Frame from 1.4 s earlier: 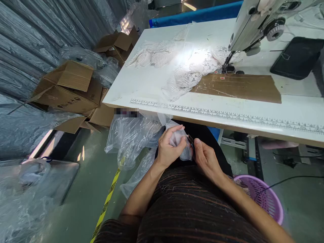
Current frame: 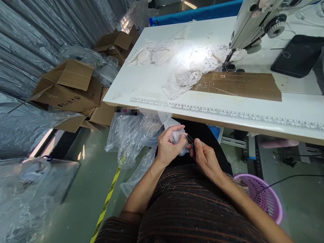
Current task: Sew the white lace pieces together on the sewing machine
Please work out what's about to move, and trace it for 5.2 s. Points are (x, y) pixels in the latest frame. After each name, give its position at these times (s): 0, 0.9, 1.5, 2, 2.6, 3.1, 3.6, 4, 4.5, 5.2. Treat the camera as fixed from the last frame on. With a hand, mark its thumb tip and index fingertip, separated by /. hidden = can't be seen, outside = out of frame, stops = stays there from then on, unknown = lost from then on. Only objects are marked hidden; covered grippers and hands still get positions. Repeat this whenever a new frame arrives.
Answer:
sheer white mesh fabric: (177, 137) (179, 137) (177, 136) (179, 136) (179, 136) (177, 137) (170, 144) (165, 142) (177, 136) (175, 135)
white lace piece: (192, 72) (192, 72) (192, 72) (192, 72) (192, 72) (192, 72) (192, 72) (192, 72) (195, 81) (191, 81)
blue-handled thread snips: (190, 140) (193, 138) (190, 137) (190, 137) (191, 137) (189, 138) (190, 136) (182, 123) (202, 134) (196, 149)
left hand: (184, 136)/(183, 128) (189, 139)/(188, 130) (188, 135)/(185, 126) (189, 136)/(187, 128) (189, 137)/(187, 128) (187, 138)/(185, 131) (167, 138)/(167, 135) (144, 125)/(141, 118) (165, 130)/(164, 135) (163, 144)/(165, 146)
right hand: (195, 141)/(187, 151) (197, 136)/(191, 153) (193, 136)/(188, 148) (193, 135)/(188, 149) (193, 136)/(189, 149) (194, 140)/(189, 150) (182, 138)/(184, 130) (167, 121)/(166, 126) (191, 135)/(190, 140) (189, 146)/(181, 143)

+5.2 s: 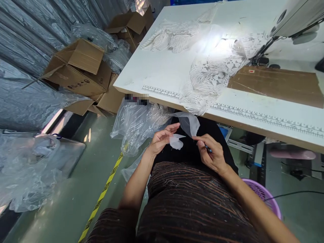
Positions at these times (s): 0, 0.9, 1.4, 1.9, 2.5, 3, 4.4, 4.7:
sheer white mesh fabric: (185, 131) (187, 137) (186, 142) (186, 132) (183, 131) (182, 131) (186, 134) (186, 134)
blue-handled thread snips: (208, 148) (210, 142) (215, 139) (207, 149) (217, 147) (202, 140) stops
left hand: (173, 138)/(173, 140) (182, 144)/(182, 122) (174, 135)/(169, 124) (199, 137)/(185, 118) (198, 130)/(193, 128) (197, 134)/(194, 125) (198, 138)/(195, 127) (196, 139)/(195, 127)
right hand: (199, 144)/(191, 139) (194, 147)/(189, 145) (199, 141)/(194, 136) (193, 149)/(190, 153) (205, 144)/(203, 148) (207, 140)/(193, 146) (207, 138)/(195, 151) (204, 137)/(195, 150)

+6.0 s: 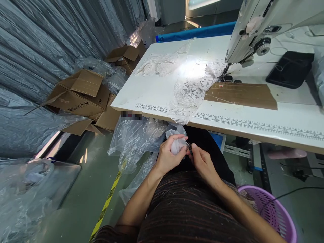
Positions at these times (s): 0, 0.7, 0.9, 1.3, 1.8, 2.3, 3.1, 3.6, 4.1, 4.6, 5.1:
sheer white mesh fabric: (177, 143) (178, 144) (178, 142) (179, 153) (177, 153) (176, 152) (182, 158) (181, 148) (175, 142) (174, 140) (173, 140)
white lace piece: (192, 92) (192, 92) (192, 92) (188, 97) (190, 94) stops
blue-handled thread snips: (189, 146) (205, 141) (198, 138) (196, 153) (188, 138) (186, 136) (195, 141) (202, 140) (193, 150) (191, 144) (188, 143)
left hand: (187, 148)/(184, 137) (167, 139)/(167, 137) (174, 134)/(173, 127) (184, 143)/(184, 144) (183, 139)/(184, 139) (182, 138)/(184, 139) (187, 154)/(186, 150) (160, 155)/(175, 148) (187, 143)/(178, 130) (184, 138)/(182, 132) (184, 138)/(181, 132)
right hand: (193, 147)/(188, 157) (193, 141)/(199, 131) (188, 137)/(187, 136) (183, 154)/(181, 155) (189, 137)/(188, 147) (188, 136)/(187, 145) (186, 146)/(188, 151) (193, 141)/(192, 144) (183, 151)/(184, 154) (195, 145)/(186, 154) (191, 145)/(187, 157)

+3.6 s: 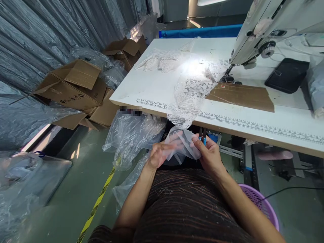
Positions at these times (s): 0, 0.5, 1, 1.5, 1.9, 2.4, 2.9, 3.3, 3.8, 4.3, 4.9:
sheer white mesh fabric: (181, 144) (175, 139) (174, 137) stops
blue-handled thread snips: (202, 137) (193, 147) (191, 141) (188, 140) (189, 139) (189, 140) (189, 141) stops
left hand: (161, 150)/(176, 144) (188, 139)/(179, 127) (185, 135)/(183, 129) (184, 134)/(182, 129) (185, 135)/(183, 129) (185, 136)/(183, 130) (183, 136)/(182, 128) (184, 137)/(182, 128) stops
right hand: (194, 138)/(192, 141) (184, 148)/(183, 151) (195, 142)/(185, 151) (191, 142)/(186, 154) (193, 141)/(185, 150) (194, 142)/(189, 155) (194, 143)/(187, 155) (193, 143)/(190, 157) (194, 141)/(185, 152) (195, 142)/(186, 152) (196, 144)/(185, 153)

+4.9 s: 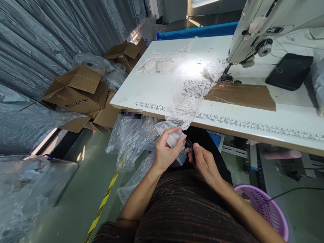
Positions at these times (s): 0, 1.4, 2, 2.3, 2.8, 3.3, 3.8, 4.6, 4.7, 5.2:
sheer white mesh fabric: (172, 138) (174, 139) (174, 137) (176, 137) (175, 137) (174, 138) (175, 138) (178, 142) (178, 141) (175, 140)
blue-handled thread snips: (190, 144) (192, 145) (197, 142) (202, 144) (193, 139) (190, 138) (191, 139) (198, 144) (198, 144) (194, 144)
left hand: (184, 139)/(179, 130) (187, 143)/(181, 128) (187, 139)/(179, 126) (191, 142)/(191, 139) (187, 138)/(184, 129) (186, 138)/(184, 130) (187, 139)/(184, 129) (188, 141)/(188, 134) (188, 141)/(186, 134) (187, 140)/(184, 132)
right hand: (195, 146)/(185, 155) (197, 146)/(186, 155) (198, 146)/(190, 150) (193, 143)/(193, 148) (197, 142)/(191, 152) (192, 142)/(188, 146) (193, 142)/(190, 151) (189, 143)/(189, 149) (189, 144)/(190, 150) (196, 148)/(189, 154)

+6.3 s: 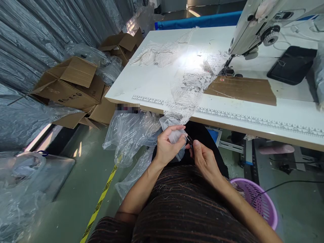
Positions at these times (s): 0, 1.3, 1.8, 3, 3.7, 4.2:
sheer white mesh fabric: (174, 136) (174, 136) (174, 137) (181, 131) (179, 126) (173, 132)
blue-handled thread snips: (189, 140) (190, 140) (191, 140) (261, 105) (259, 102) (259, 102)
left hand: (186, 136)/(184, 128) (185, 137)/(183, 128) (184, 138)/(184, 129) (193, 133)/(186, 123) (196, 127)/(187, 116) (188, 133)/(182, 121)
right hand: (194, 144)/(185, 151) (195, 143)/(186, 150) (195, 141)/(191, 155) (253, 108)/(260, 94) outside unknown

